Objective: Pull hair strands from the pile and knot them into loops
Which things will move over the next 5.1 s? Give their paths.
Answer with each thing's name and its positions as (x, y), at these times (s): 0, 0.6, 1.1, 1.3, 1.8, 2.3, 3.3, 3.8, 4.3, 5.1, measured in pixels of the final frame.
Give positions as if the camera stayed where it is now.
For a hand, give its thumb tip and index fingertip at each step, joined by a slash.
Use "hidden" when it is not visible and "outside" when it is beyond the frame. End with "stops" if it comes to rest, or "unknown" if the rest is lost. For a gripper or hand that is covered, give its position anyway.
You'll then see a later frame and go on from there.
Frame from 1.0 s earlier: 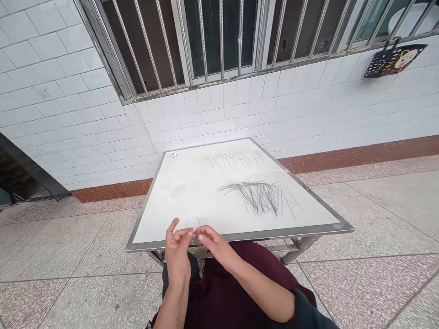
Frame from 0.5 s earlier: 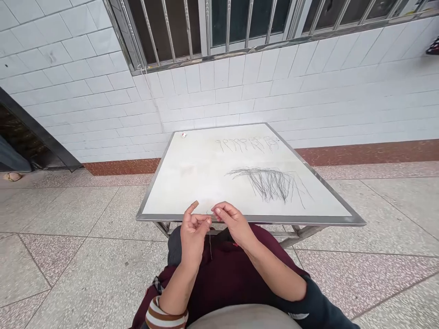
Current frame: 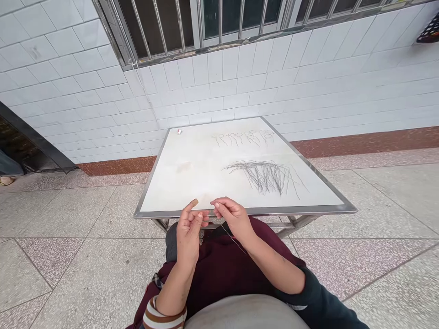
thin hair strand (first): (223, 226) (220, 234) (215, 229) (216, 224) (203, 222) (208, 215) (226, 227) (227, 217) (226, 234) (230, 233)
left hand: (202, 213)/(197, 201) (204, 215)/(199, 203) (210, 218)/(205, 205) (214, 220)/(207, 204) (202, 214)/(194, 202) (203, 214)/(197, 202) (207, 232)/(206, 211) (190, 230)/(188, 212) (207, 223)/(207, 209) (206, 232)/(204, 214)
right hand: (215, 205)/(212, 206) (213, 206)/(209, 209) (212, 210)/(208, 211) (210, 212)/(206, 213) (206, 217)/(202, 211) (210, 208)/(205, 209) (217, 220)/(214, 226) (221, 211)/(218, 216) (212, 220)/(210, 226) (215, 223)/(211, 228)

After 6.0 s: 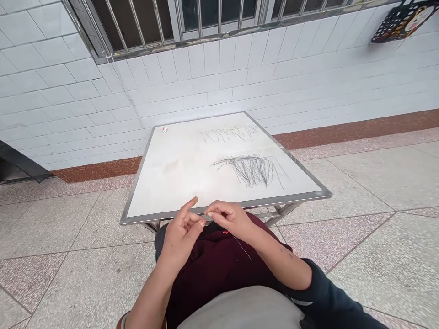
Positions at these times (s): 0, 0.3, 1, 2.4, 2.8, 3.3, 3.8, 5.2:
thin hair strand (first): (232, 235) (229, 238) (226, 242) (232, 220) (229, 233) (224, 237) (224, 242) (221, 231)
left hand: (203, 219)/(196, 199) (199, 223)/(196, 200) (192, 225)/(194, 203) (162, 216)/(154, 202) (196, 217)/(190, 197) (202, 217)/(196, 199) (201, 220)/(196, 203) (198, 218)/(192, 201)
right hand: (210, 214)/(206, 218) (208, 217)/(203, 221) (207, 219)/(203, 222) (220, 200)/(218, 202) (211, 209)/(209, 211) (209, 216)/(202, 217) (207, 218)/(202, 223) (210, 215)/(208, 214)

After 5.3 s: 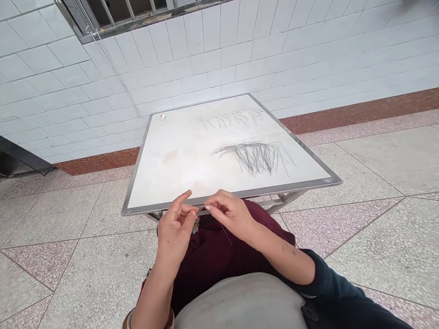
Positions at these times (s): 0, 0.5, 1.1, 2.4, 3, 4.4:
thin hair strand (first): (220, 223) (209, 213) (208, 208) (204, 209) (205, 211) (197, 212)
left hand: (197, 210)/(191, 193) (198, 215)/(202, 195) (199, 211)/(199, 189) (203, 207)/(191, 189) (202, 208)/(189, 189) (195, 207)/(190, 193)
right hand: (209, 207)/(207, 209) (211, 207)/(207, 211) (214, 207)/(211, 209) (208, 204)/(208, 213) (207, 209)/(208, 213) (200, 213)/(200, 216)

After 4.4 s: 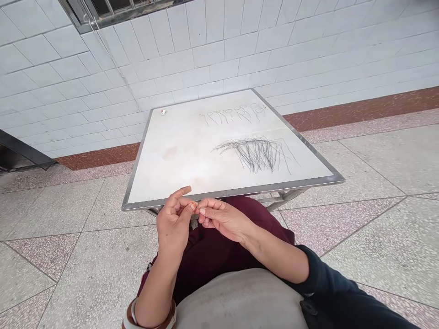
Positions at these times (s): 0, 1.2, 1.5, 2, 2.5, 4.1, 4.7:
thin hair strand (first): (197, 208) (195, 203) (213, 190) (225, 167) (227, 159) hidden (234, 160)
thin hair strand (second): hidden hidden hidden hidden hidden (204, 120) (175, 152)
left hand: (195, 203)/(190, 189) (181, 197)/(174, 182) (179, 197)/(176, 186) (192, 208)/(190, 202) (196, 214)/(195, 208) (181, 183)/(176, 177) (172, 181)/(163, 176)
right hand: (201, 209)/(200, 212) (202, 202)/(202, 207) (213, 192)/(214, 195) (221, 160)/(222, 163) (222, 152)/(224, 152) (204, 126)/(208, 123) (185, 165)/(186, 166)

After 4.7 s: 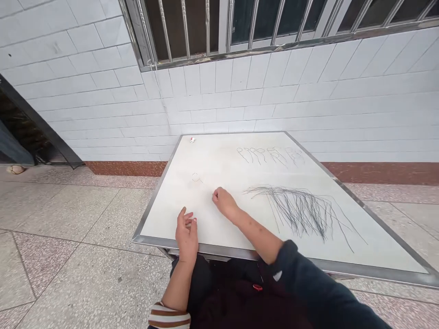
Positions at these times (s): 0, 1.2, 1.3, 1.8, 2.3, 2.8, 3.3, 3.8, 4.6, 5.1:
thin hair strand (second): (202, 184) (228, 285) (233, 295) (261, 320) (244, 299) (241, 320) (229, 303) (230, 304) (237, 312) (233, 320)
left hand: (195, 219)/(185, 209) (229, 279)/(221, 257) (234, 284)/(225, 258) (235, 296)/(228, 261) outside/(230, 286) outside/(231, 304) outside/(208, 285) (216, 319)/(219, 285) outside/(212, 301) (236, 318)/(230, 276)
right hand: (210, 201)/(211, 201) (232, 270)/(227, 256) (236, 268)/(229, 258) (245, 270)/(236, 268) (254, 293)/(241, 296) (255, 303)/(243, 309) (249, 297)/(240, 301) (244, 300)/(234, 301) (249, 302)/(241, 306) (238, 318)/(232, 324)

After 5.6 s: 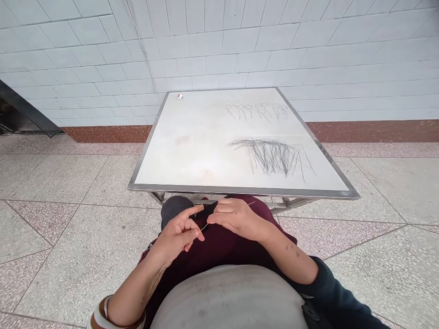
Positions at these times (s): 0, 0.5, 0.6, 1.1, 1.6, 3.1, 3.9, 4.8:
thin hair strand (second): (207, 225) (215, 205) (221, 199) (215, 212) (216, 218) (216, 206) (214, 203) (224, 195)
left hand: (203, 230)/(202, 208) (180, 234)/(180, 213) (170, 229)/(168, 210) (207, 217)/(211, 195) (210, 219)/(211, 198) (211, 215)/(205, 190) (205, 207)/(206, 185) (222, 195)/(218, 175)
right hand: (214, 220)/(210, 225) (227, 201)/(222, 203) (231, 196)/(226, 197) (222, 210)/(217, 212) (219, 214)/(215, 220) (224, 206)/(220, 209) (218, 201)/(216, 204) (230, 193)/(231, 195)

